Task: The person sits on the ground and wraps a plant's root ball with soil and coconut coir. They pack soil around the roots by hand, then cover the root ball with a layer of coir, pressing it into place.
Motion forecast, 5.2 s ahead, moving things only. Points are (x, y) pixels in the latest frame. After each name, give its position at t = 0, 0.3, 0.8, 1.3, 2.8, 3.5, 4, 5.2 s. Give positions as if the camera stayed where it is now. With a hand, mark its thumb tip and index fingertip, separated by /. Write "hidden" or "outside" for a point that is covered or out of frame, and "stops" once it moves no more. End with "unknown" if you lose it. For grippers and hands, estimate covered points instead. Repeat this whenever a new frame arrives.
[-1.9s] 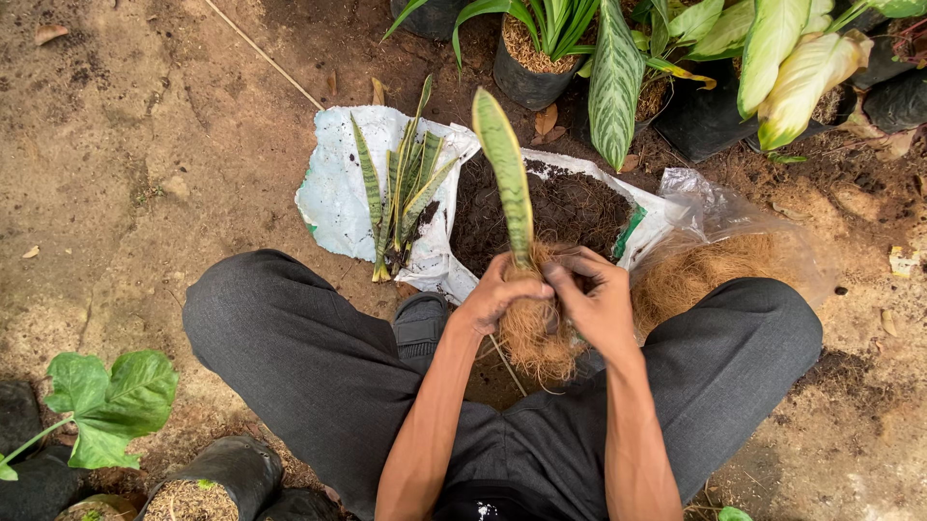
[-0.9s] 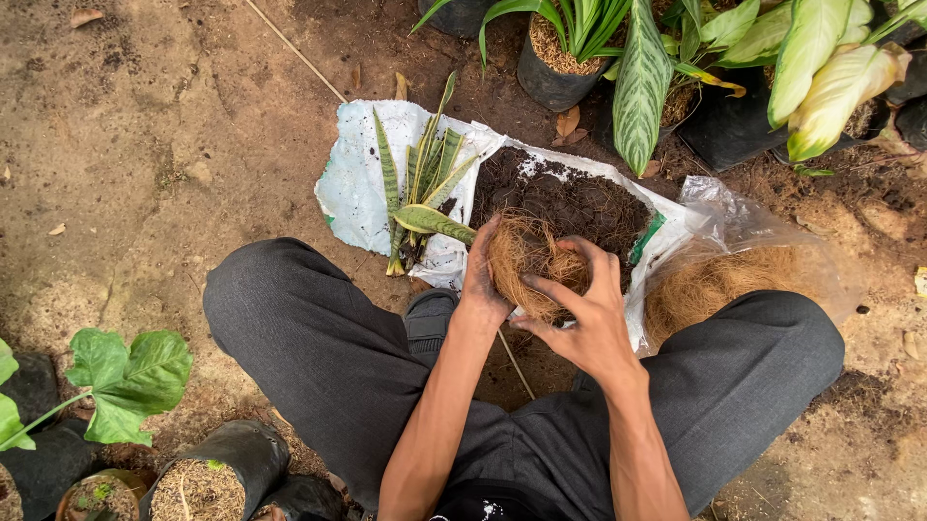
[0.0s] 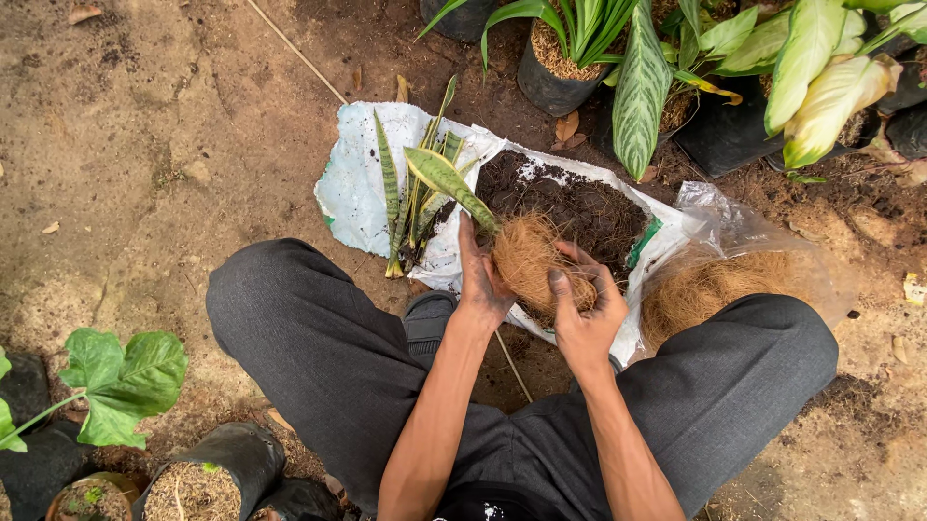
snake plant with coir-wrapped root ball: (532, 260) (534, 265) (525, 262) (531, 264) (524, 264) (529, 265) (538, 269) (464, 271)
left hand: (468, 218)/(523, 222) (512, 229)/(534, 226) (504, 224)/(507, 225) (499, 226)/(520, 228) (515, 234)/(478, 250) (521, 246)/(520, 238) (504, 235)/(530, 233) (432, 245)/(456, 235)
right hand: (555, 272)/(562, 268) (544, 282)/(553, 276) (516, 297)/(528, 275) (544, 277)/(556, 271) (532, 296)/(551, 270) (524, 277)/(561, 224) (540, 273)/(562, 248) (460, 266)/(465, 243)

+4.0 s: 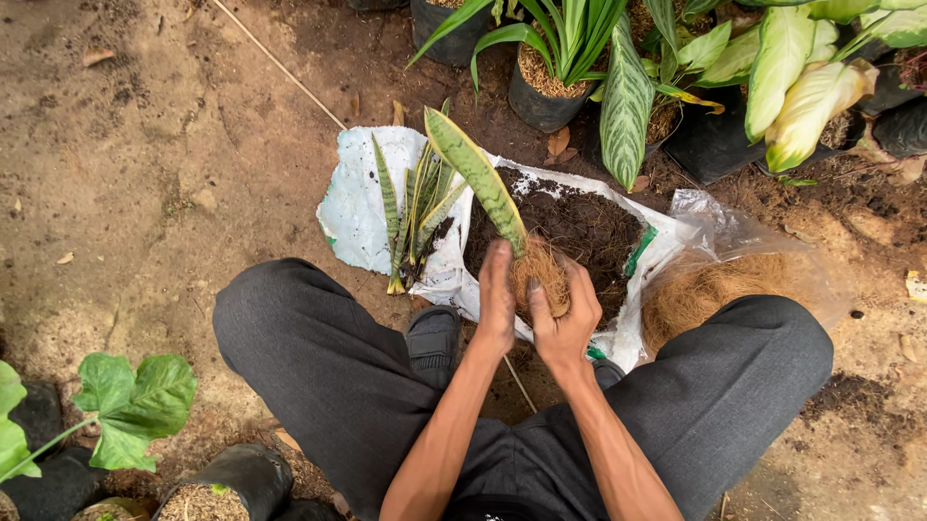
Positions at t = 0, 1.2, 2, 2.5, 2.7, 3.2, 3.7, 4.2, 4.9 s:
snake plant with coir-wrapped root ball: (536, 278) (464, 283) (464, 272) (471, 265) (473, 265) (472, 266) (479, 267) (462, 275) (446, 278)
left hand: (501, 246)/(527, 244) (431, 258)/(455, 249) (451, 256)/(455, 249) (445, 245)/(467, 231) (443, 248)/(476, 239) (467, 254)/(471, 248) (479, 254)/(477, 246) (424, 246)/(447, 246) (421, 253)/(446, 250)
right hand: (537, 282)/(558, 257) (459, 278)/(463, 256) (465, 257)/(477, 227) (493, 241)/(497, 237) (494, 250)/(491, 249) (484, 248)/(495, 232) (490, 253)/(508, 234) (505, 302)/(501, 254) (497, 312)/(478, 289)

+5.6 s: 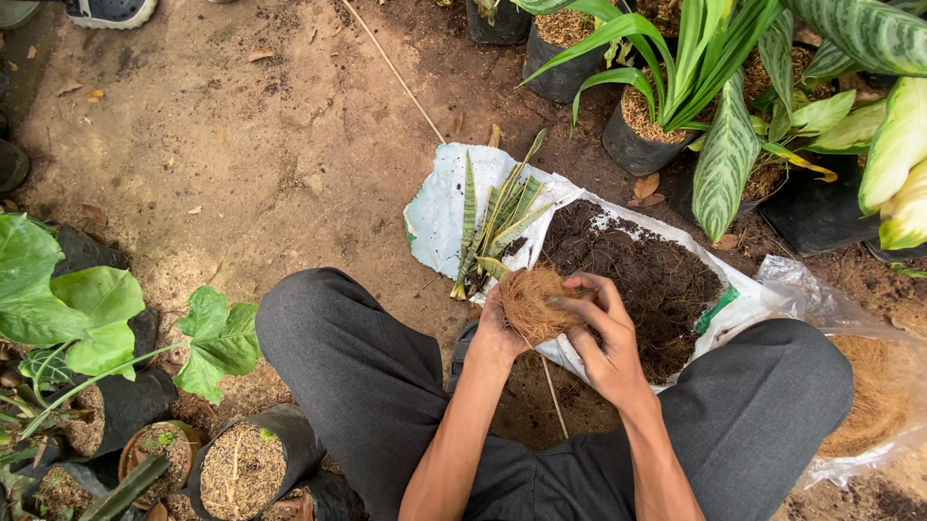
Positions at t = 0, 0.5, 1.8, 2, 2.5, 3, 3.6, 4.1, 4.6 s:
left hand: (506, 274)/(531, 272) (507, 270)/(523, 273) (517, 266)/(535, 269) (516, 267)/(532, 271) (511, 265)/(524, 269) (494, 274)/(510, 271) (510, 268)/(531, 272) stops
right hand: (569, 330)/(552, 303) (565, 338)/(558, 320) (550, 324)/(556, 308) (550, 322)/(574, 299) (547, 324)/(540, 308) (520, 373)/(526, 310) (535, 327)/(543, 318) (531, 322)/(538, 303) (542, 305)/(564, 289)

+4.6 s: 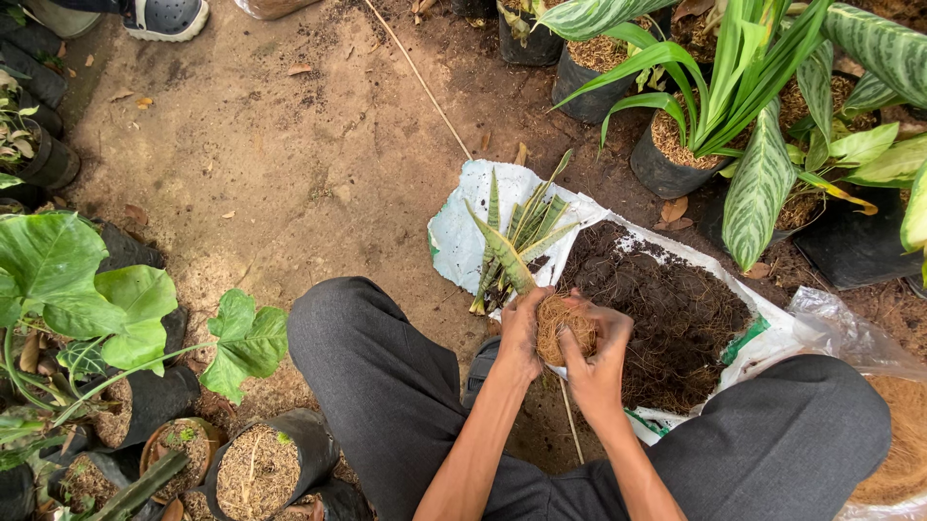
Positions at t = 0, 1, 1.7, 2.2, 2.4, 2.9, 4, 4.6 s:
left hand: (545, 290)/(554, 292) (555, 297)/(529, 300) (549, 286)/(568, 285) (560, 285)/(579, 290) (575, 295)/(587, 290) (537, 282)/(572, 287) (546, 287)/(561, 271) (534, 284)/(544, 288)
right hand: (565, 330)/(588, 314) (565, 322)/(586, 305) (593, 308)/(592, 308) (587, 314)/(589, 320) (592, 314)/(592, 311) (584, 315)/(598, 313) (605, 315)/(610, 321) (570, 332)/(611, 293)

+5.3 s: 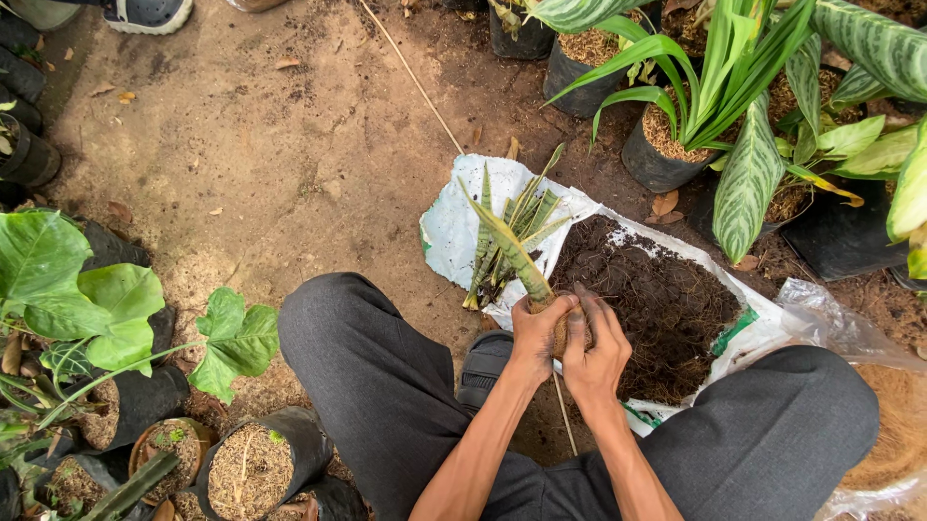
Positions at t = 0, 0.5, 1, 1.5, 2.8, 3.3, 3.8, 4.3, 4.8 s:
left hand: (567, 300)/(560, 296) (566, 293)/(570, 297) (544, 288)/(516, 299) (576, 304)/(580, 290) (542, 285)/(546, 289) (547, 286)/(555, 283) (528, 280)/(545, 283) (549, 285)/(530, 288) (514, 281)/(549, 289)
right hand: (576, 311)/(583, 292) (591, 317)/(594, 298) (570, 321)/(599, 286) (607, 315)/(576, 334) (598, 319)/(620, 288) (578, 321)/(589, 294) (571, 320)/(606, 293) (551, 328)/(589, 286) (580, 319)/(586, 291)

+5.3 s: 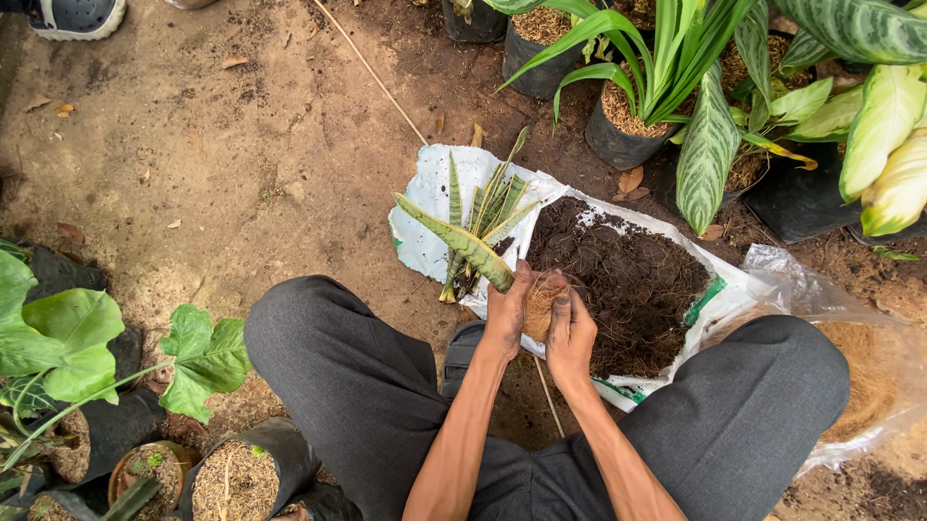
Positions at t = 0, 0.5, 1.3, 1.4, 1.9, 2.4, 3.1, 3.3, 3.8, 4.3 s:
snake plant with coir-wrapped root ball: (540, 305) (534, 297) (535, 309) (537, 311) (553, 298) (558, 302) (647, 358) (664, 370) (653, 356) (647, 353)
left hand: (526, 265)/(548, 273) (502, 264)/(540, 271) (523, 277)/(527, 279) (530, 279)/(529, 281) (515, 272)/(547, 267) (549, 280)/(561, 277) (636, 328)/(659, 335) (655, 339)/(677, 348) (642, 324)/(659, 330) (637, 321)/(654, 327)
right hand: (560, 295)/(554, 279) (530, 309)/(561, 279) (549, 312)/(561, 282) (552, 315)/(565, 283) (587, 293)/(573, 282) (587, 299)/(593, 275) (680, 370)/(706, 338) (702, 381)/(735, 358) (855, 373)/(873, 369) (783, 395)/(805, 376)

